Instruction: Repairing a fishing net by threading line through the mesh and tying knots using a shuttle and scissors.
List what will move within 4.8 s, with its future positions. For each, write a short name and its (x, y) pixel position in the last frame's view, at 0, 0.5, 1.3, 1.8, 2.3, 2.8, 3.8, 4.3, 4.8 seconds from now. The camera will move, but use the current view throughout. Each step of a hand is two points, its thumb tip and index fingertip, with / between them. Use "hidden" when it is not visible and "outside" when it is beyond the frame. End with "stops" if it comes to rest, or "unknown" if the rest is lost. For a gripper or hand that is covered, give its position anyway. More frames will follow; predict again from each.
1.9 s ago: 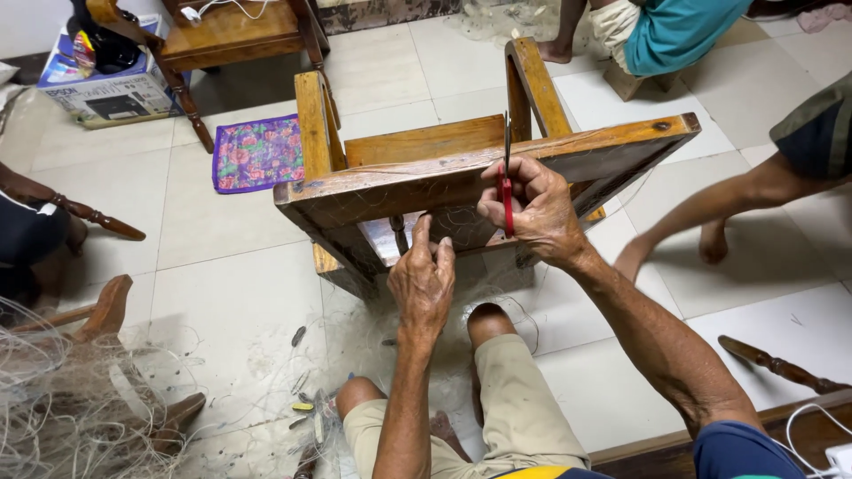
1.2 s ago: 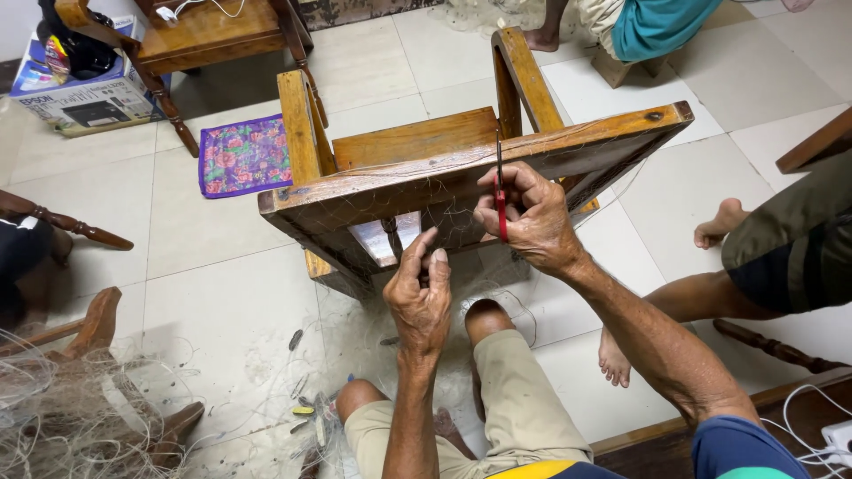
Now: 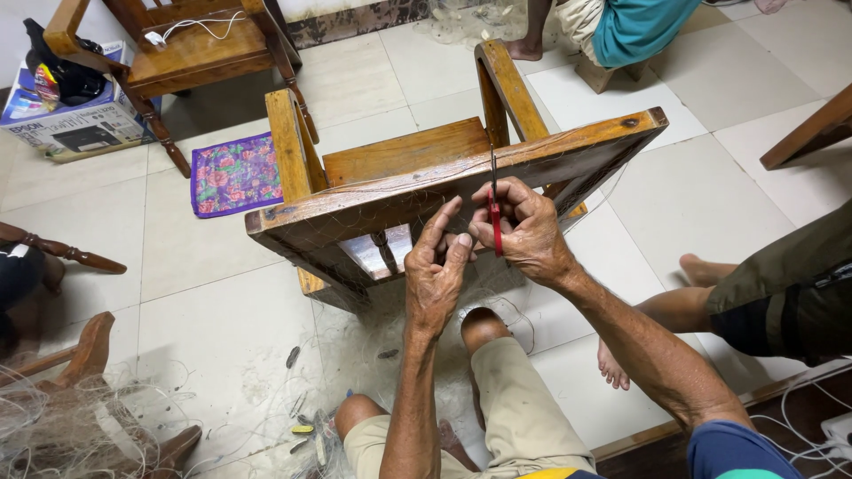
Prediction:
red-handled scissors: (494, 204) (553, 201) (512, 243) (495, 234) (509, 243) (514, 248) (514, 248) (517, 252) (532, 242)
thin clear fishing net section: (459, 224) (475, 221) (453, 226) (447, 225) (455, 228) (481, 221) (481, 222) (483, 227) (466, 230)
left hand: (464, 236)/(457, 201) (462, 240)/(444, 197) (443, 246)/(416, 207) (442, 253)/(421, 218) (451, 253)/(443, 226) (492, 222)/(476, 208) (480, 223)/(484, 223) (475, 216)/(479, 214) (439, 242)/(428, 222)
right hand: (466, 227)/(474, 198) (506, 224)/(524, 187) (477, 251)/(498, 219) (468, 249)/(487, 217) (473, 253)/(493, 222) (477, 252)/(496, 219) (478, 246)/(500, 218) (482, 248)/(499, 226) (493, 243)/(511, 220)

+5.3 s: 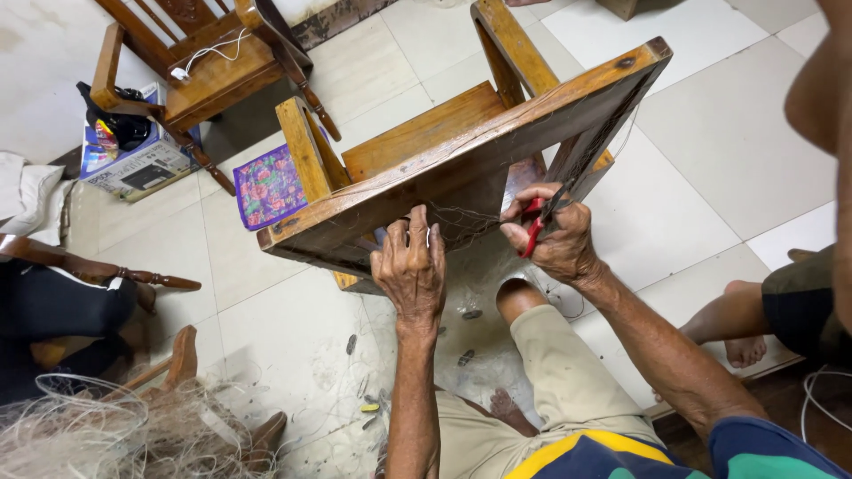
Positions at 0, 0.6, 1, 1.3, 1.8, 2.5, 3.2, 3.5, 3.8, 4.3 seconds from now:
red-handled scissors: (543, 218) (557, 215) (586, 217) (566, 224) (535, 236) (524, 253) (502, 235) (493, 233) (479, 239) (488, 233)
thin clear fishing net section: (461, 218) (460, 225) (463, 211) (454, 208) (454, 207) (450, 212) (446, 216) (435, 206) (425, 206) (422, 206)
left hand: (433, 224)/(420, 205) (442, 236)/(432, 224) (454, 248)/(439, 224) (458, 251)/(439, 223) (449, 243)/(417, 217) (432, 240)/(404, 202) (453, 254)/(429, 206) (460, 258)/(439, 209) (453, 254)/(437, 210) (448, 258)/(436, 213)
right hand: (499, 225)/(514, 199) (514, 224)/(531, 197) (528, 230)/(549, 202) (509, 240)/(530, 209) (496, 258)/(504, 227) (495, 277)/(500, 249) (475, 268)/(476, 234) (474, 270)/(471, 239) (474, 277)/(467, 250) (491, 268)/(480, 251)

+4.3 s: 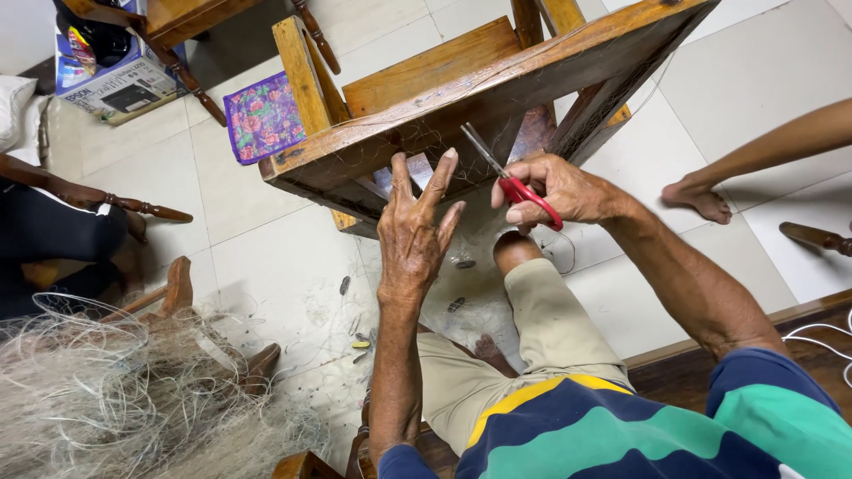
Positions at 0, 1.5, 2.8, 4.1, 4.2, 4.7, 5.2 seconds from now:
red-handled scissors: (506, 178) (478, 183) (471, 178) (474, 179) (474, 178) (468, 178) (467, 174)
thin clear fishing net section: (439, 144) (426, 148) (418, 152) stops
left hand: (461, 202)/(454, 152) (447, 209)/(444, 164) (441, 213)/(438, 170) (442, 215)/(435, 176) stops
right hand: (507, 216)/(495, 197) (486, 219)/(471, 201) (474, 208)/(471, 181) (472, 215)/(471, 185) (471, 217)/(471, 185) (464, 210)/(463, 178) (463, 204)/(462, 174)

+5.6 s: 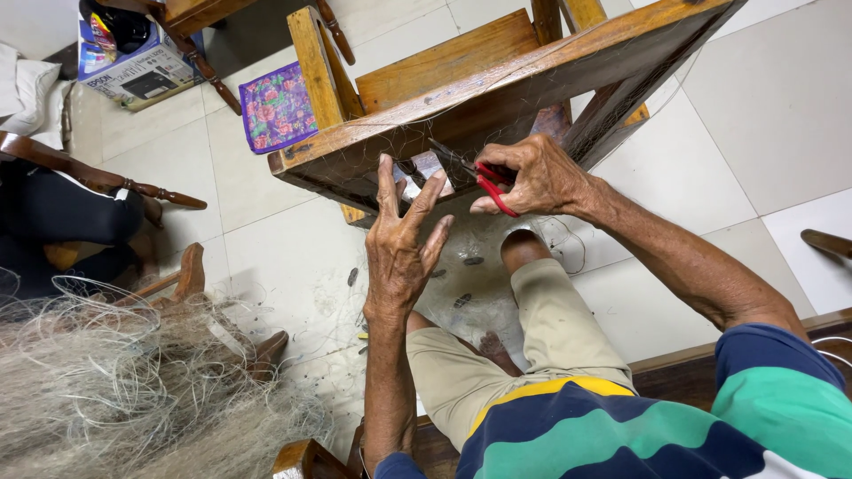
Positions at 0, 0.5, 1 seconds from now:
red-handled scissors: (477, 173) (475, 171) (522, 186)
right hand: (473, 204)/(473, 172) (472, 197)/(477, 174) (509, 237)/(500, 196)

